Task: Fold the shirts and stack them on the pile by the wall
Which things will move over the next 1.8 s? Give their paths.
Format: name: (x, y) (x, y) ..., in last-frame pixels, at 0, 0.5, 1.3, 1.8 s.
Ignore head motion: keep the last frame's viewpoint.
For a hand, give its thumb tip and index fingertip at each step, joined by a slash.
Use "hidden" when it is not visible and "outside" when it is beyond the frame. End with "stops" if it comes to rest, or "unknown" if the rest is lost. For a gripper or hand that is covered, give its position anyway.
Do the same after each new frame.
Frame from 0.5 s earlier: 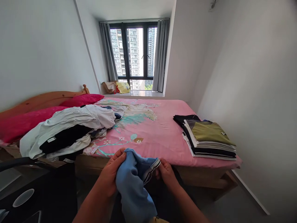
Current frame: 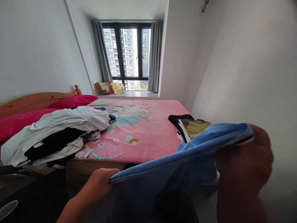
blue T-shirt: (179, 166) (176, 155) (142, 155) (142, 157)
left hand: (119, 180)/(117, 184) (140, 168)/(145, 171) (123, 180)/(122, 184) (139, 186)/(137, 177)
right hand: (220, 129)/(219, 125) (175, 87)/(171, 84) (163, 178)/(166, 168) (162, 175)/(161, 172)

